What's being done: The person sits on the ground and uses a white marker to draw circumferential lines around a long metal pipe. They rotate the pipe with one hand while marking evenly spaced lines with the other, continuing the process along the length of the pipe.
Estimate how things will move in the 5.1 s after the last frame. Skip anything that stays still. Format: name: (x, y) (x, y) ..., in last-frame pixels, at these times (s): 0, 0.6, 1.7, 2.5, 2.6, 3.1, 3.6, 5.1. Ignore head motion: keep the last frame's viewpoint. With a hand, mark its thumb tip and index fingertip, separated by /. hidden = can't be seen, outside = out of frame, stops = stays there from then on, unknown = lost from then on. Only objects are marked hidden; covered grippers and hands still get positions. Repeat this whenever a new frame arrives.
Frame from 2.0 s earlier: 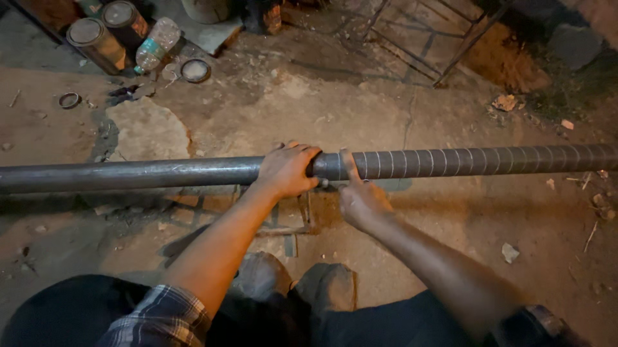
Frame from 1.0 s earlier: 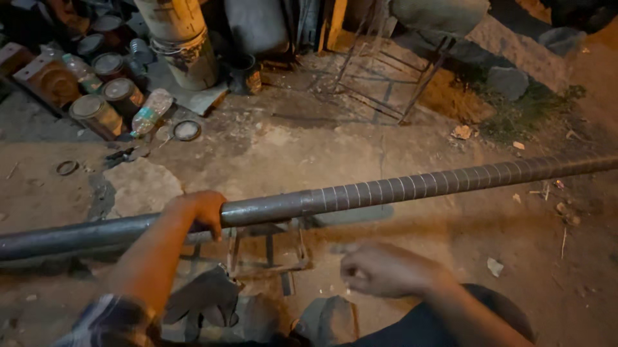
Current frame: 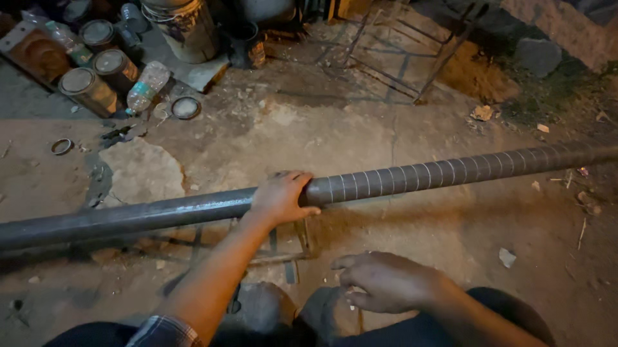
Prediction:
small white chalk marker: (352, 307) (354, 312) (335, 237) (337, 245) stops
left hand: (318, 214)/(311, 176) (320, 211)/(312, 179) (316, 213)/(307, 181) (309, 211)/(307, 190) (309, 212)/(307, 191) (312, 214)/(309, 189) (302, 211)/(300, 185) (305, 199)/(309, 179)
right hand: (353, 300)/(358, 295) (353, 303)/(353, 298) (336, 234)/(340, 233) (342, 242)/(336, 241) (339, 242)/(337, 242) (338, 235)/(337, 236) (335, 237)/(337, 240) (340, 238)/(340, 188)

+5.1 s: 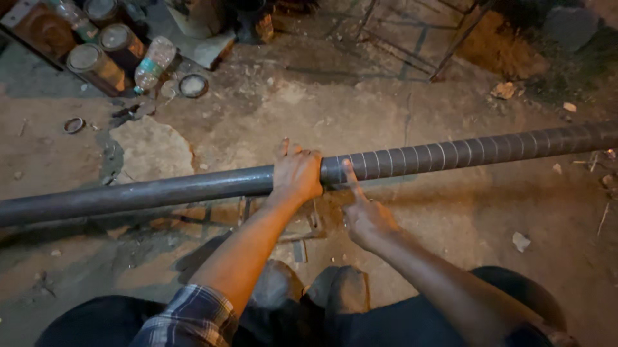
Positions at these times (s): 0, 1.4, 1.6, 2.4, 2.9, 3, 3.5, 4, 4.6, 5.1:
small white chalk marker: (346, 223) (337, 270) (341, 271) (343, 209) (345, 222) (346, 221) (347, 224) (346, 223) (343, 221) (343, 287)
left hand: (314, 179)/(317, 159) (217, 190)/(213, 173) (216, 192)/(213, 172) (297, 196)/(300, 145) (320, 189)/(317, 163) (320, 190)/(317, 163) (319, 192)/(317, 164) (322, 192)/(315, 166) (320, 191)/(313, 167) (322, 192)/(318, 152)
right hand: (348, 219)/(349, 169) (336, 263)/(338, 261) (340, 264)/(341, 263) (347, 207)/(343, 196) (346, 217)/(348, 220) (347, 219)/(351, 221) (348, 218)/(353, 224) (347, 218)/(353, 223) (344, 217)/(350, 220) (340, 276)/(340, 270)

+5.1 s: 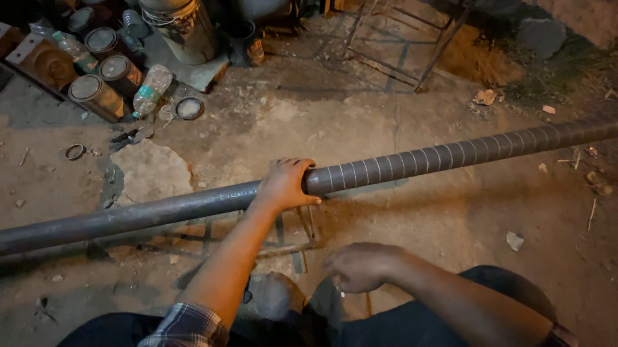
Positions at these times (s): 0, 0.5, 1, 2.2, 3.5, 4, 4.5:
left hand: (318, 203)/(312, 164) (318, 201)/(311, 165) (246, 209)/(252, 161) (210, 215)/(211, 191) (320, 202)/(311, 169) (320, 203)/(311, 171) (319, 204)/(316, 160)

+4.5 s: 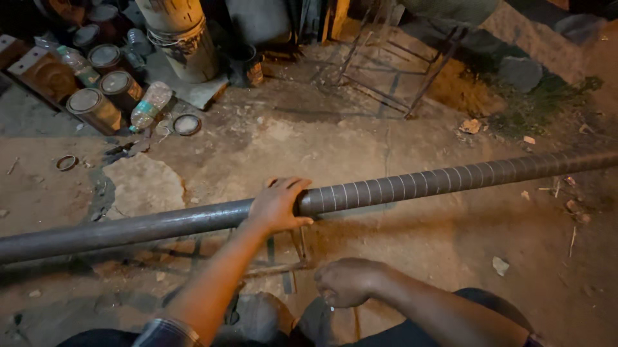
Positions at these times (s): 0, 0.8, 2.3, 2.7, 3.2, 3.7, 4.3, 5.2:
small white chalk marker: (332, 308) (333, 307) (336, 312) (335, 311) (334, 314) (327, 237) (326, 247) (321, 243)
left hand: (311, 224)/(310, 180) (200, 228)/(199, 202) (310, 222)/(302, 188) (310, 223)/(302, 188) (313, 220)/(304, 189) (309, 220)/(307, 187) (304, 219)/(302, 202) (304, 223)/(298, 210)
right hand: (330, 300)/(330, 299) (333, 301)/(335, 297) (334, 308)/(333, 300) (335, 306)/(333, 300) (334, 306)/(335, 302) (327, 236)/(327, 228) (327, 244)/(330, 244) (323, 241)/(324, 240)

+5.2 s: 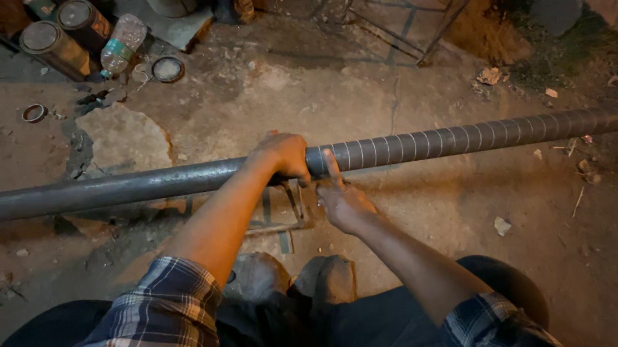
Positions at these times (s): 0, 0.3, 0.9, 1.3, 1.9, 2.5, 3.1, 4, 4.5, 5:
left hand: (302, 183)/(296, 169) (303, 184)/(299, 160) (300, 182)/(300, 150) (297, 183)/(299, 143) (299, 182)/(298, 146) (304, 182)/(300, 147) (309, 180)/(302, 147) (304, 183)/(300, 147) (306, 182)/(300, 158) (303, 184)/(301, 147)

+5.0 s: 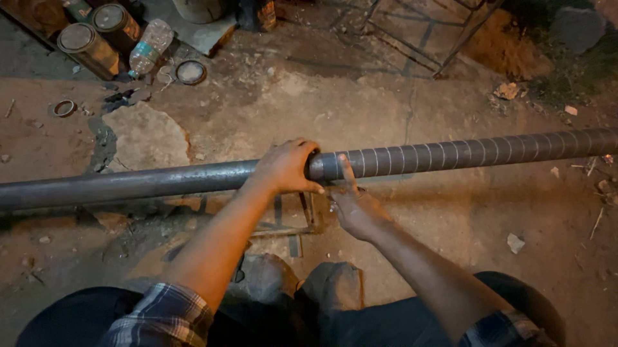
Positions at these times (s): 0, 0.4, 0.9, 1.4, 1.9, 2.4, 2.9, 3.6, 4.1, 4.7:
right hand: (335, 207)/(331, 198) (334, 207)/(330, 196) (336, 208)/(333, 200) (333, 207)/(332, 201) (334, 206)/(334, 201) (335, 203)/(335, 197) (341, 199)/(336, 185) (343, 199)/(334, 185) (336, 194)/(345, 167) (334, 206)/(337, 202)

